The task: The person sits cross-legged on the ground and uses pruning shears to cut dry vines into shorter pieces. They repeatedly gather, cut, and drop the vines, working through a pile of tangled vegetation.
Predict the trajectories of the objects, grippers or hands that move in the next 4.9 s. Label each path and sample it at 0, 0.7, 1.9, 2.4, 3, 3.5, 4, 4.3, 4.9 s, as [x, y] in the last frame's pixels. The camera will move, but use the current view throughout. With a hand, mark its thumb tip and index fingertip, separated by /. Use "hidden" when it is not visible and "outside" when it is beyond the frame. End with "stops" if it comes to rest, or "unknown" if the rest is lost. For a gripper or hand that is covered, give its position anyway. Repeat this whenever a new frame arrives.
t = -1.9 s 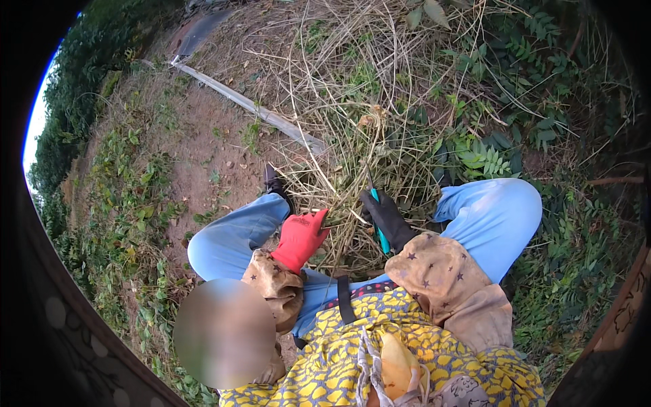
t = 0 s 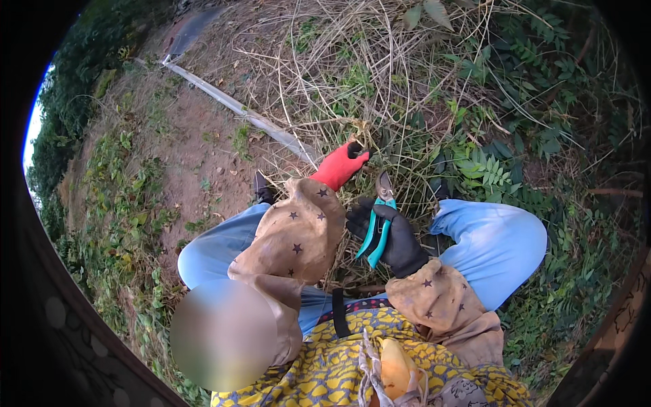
teal-handled pruning shears: [381, 212] [379, 210] [371, 216] [343, 239] [349, 239] [347, 238] [363, 234] [361, 232] [376, 211]
curved dry vine with withered leaf: [365, 148] [357, 175] [336, 202] [336, 236] [332, 237] hidden hidden hidden hidden
left hand: [366, 157]/[360, 153] [357, 194]/[364, 191] [324, 234]/[326, 218] [300, 285]/[312, 274] [286, 287]/[297, 284] [273, 254]/[283, 248] [260, 211]/[250, 200] [309, 233]/[306, 215] [347, 250]/[342, 244]
right hand: [375, 207]/[360, 201] [379, 200]/[360, 202] [369, 215]/[352, 209] [343, 236]/[330, 231] [340, 240]/[331, 239] [336, 244]/[344, 235] [355, 223]/[350, 230] [364, 216]/[349, 224] [381, 205]/[356, 201]

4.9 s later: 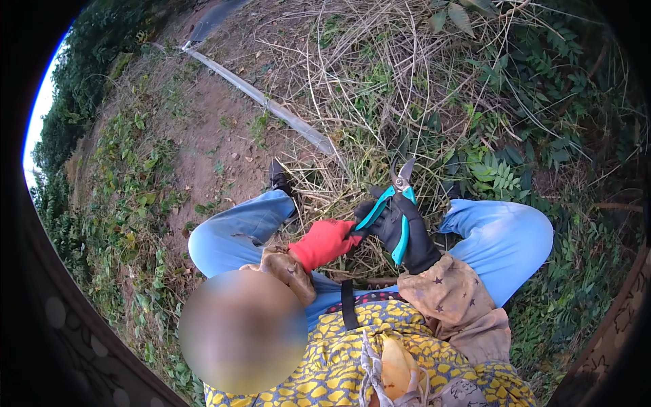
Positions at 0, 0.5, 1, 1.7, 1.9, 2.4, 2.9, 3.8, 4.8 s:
teal-handled pruning shears: [395, 200] [420, 197] [428, 197] [396, 194] [372, 214] [360, 228] [370, 220] [362, 236] [393, 204]
brownish dry vine: hidden hidden hidden hidden [337, 171] [327, 183] [344, 170] [379, 199] hidden
left hand: [361, 239]/[357, 233] [370, 208]/[380, 202] [344, 113]/[358, 129] [351, 177]/[354, 185] [334, 205]/[341, 210] [338, 239]/[338, 238] [334, 272]/[327, 262] [287, 227]/[283, 215] [370, 214]/[369, 224]
right hand: [400, 195]/[376, 191] [423, 184]/[412, 183] [433, 187]/[420, 185] [383, 200]/[378, 189] [357, 230]/[358, 210] [349, 244]/[356, 231] [354, 235]/[359, 215] [358, 250]/[369, 239] [393, 203]/[386, 214]

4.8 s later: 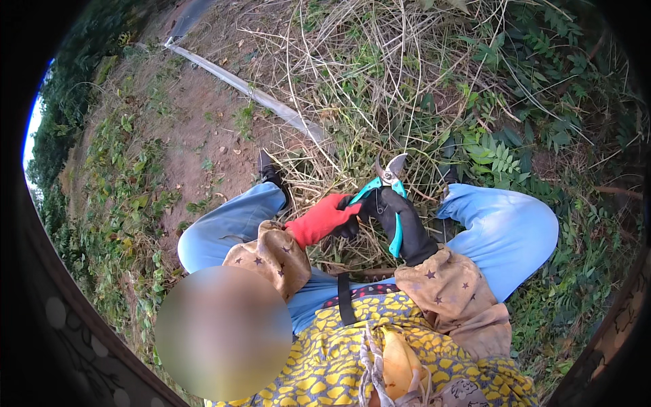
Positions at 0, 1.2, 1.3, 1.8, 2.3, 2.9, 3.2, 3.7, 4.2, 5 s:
teal-handled pruning shears: [387, 193] [400, 187] [391, 188] [361, 208] [362, 210] [364, 212] [361, 210] [389, 191] [358, 119] [392, 93]
long pale dry vine: hidden [235, 73] [215, 64] [248, 66] [312, 72] [304, 105] [279, 88] [264, 63] [238, 29] [266, 46]
left hand: [363, 205]/[363, 215] [279, 96]/[284, 93] [273, 88]/[280, 84] [321, 145]/[327, 133] [350, 193]/[365, 188] [291, 98]/[303, 104] [264, 65]/[283, 69] [242, 41]/[257, 39] [275, 29]/[281, 25] [225, 41]/[250, 36]
right hand: [386, 193]/[380, 205] [395, 190]/[382, 184] [390, 193]/[374, 184] [363, 221]/[338, 209] [377, 208]/[339, 207] [369, 208]/[341, 213] [365, 210]/[339, 214] [384, 188]/[367, 188] [350, 109]/[337, 122] [380, 80]/[369, 89]

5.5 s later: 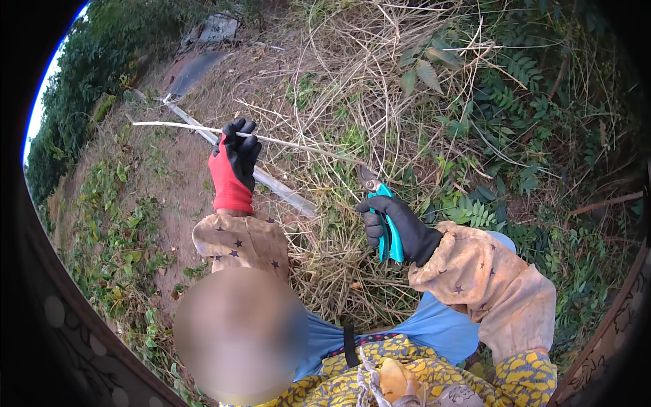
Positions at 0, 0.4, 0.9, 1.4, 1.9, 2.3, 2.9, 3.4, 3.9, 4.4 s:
teal-handled pruning shears: [380, 205] [358, 214] [373, 191] [385, 194] [382, 204] [360, 214] [371, 198] [370, 198] [370, 213] [422, 178]
long pale dry vine: [259, 138] [286, 138] [303, 150] [293, 148] [269, 147] [305, 147] [336, 158] [334, 163] [295, 154] hidden
left hand: [229, 127]/[240, 122] [264, 131]/[278, 127] [315, 144]/[325, 145] [243, 127]/[259, 130] [233, 131]/[250, 135] [282, 135]/[298, 140] [313, 144]/[328, 149] [316, 149]/[332, 156] [301, 145]/[317, 155] [333, 238]/[319, 234]
right hand: [367, 204]/[359, 209] [345, 210]/[337, 225] [360, 181]/[351, 192] [371, 190]/[366, 202] [365, 206]/[361, 214] [347, 212]/[341, 224] [355, 189]/[350, 204] [358, 190]/[350, 202] [352, 207]/[346, 218] [425, 160]/[403, 163]

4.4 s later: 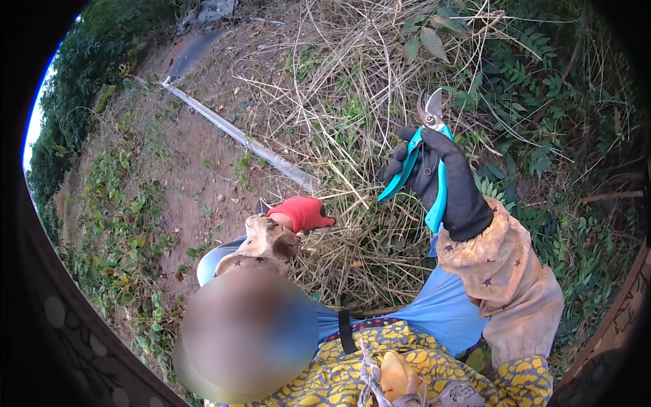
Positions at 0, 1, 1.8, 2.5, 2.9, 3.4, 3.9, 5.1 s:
teal-handled pruning shears: [426, 152] [477, 154] [478, 158] [481, 156] [478, 159] [479, 173] [479, 172] [373, 206]
long arching dry vine: [295, 63] [295, 63] [295, 63] [295, 63] [295, 63] [295, 63] [298, 93] [279, 162]
left hand: [333, 214]/[319, 210] [361, 223]/[350, 203] [364, 201]/[350, 185] [377, 208]/[362, 188] [319, 149]/[317, 148] [314, 133]/[302, 134] [294, 121]/[297, 126] [291, 109]/[300, 117]
right hand: [429, 132]/[404, 135] [493, 130]/[464, 130] [495, 131]/[462, 133] [500, 133]/[465, 135] [494, 135]/[456, 136] [497, 157]/[464, 158] [495, 156]/[461, 160] [356, 208]/[361, 223]

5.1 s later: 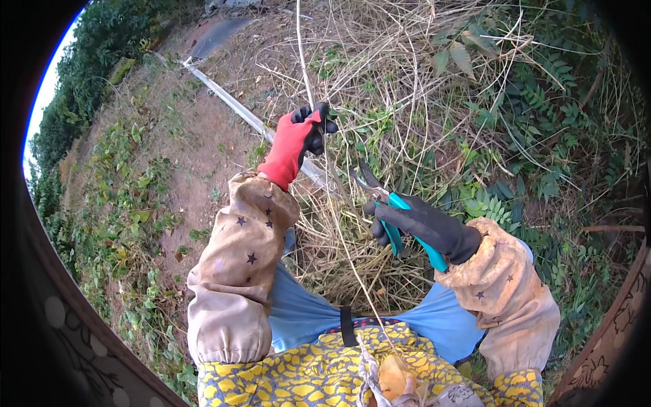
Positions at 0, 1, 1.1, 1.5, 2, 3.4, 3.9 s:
teal-handled pruning shears: [393, 209] [385, 208] [378, 208] [368, 205] [380, 204] [374, 208] [375, 202]
long arching dry vine: [324, 153] [299, 114] [299, 114] [314, 101] [304, 94] [317, 105] [340, 117]
left hand: [322, 104]/[329, 113] [318, 94]/[322, 101] [321, 97]/[325, 104] [338, 107]/[344, 112] [318, 87]/[329, 93] [328, 104]/[337, 107] [351, 120]/[360, 126]
right hand: [378, 208]/[379, 224] [370, 201]/[363, 218] [371, 194]/[354, 216] [369, 173]/[350, 198] [371, 186]/[359, 203] [368, 183]/[352, 208] [374, 174]/[356, 193]

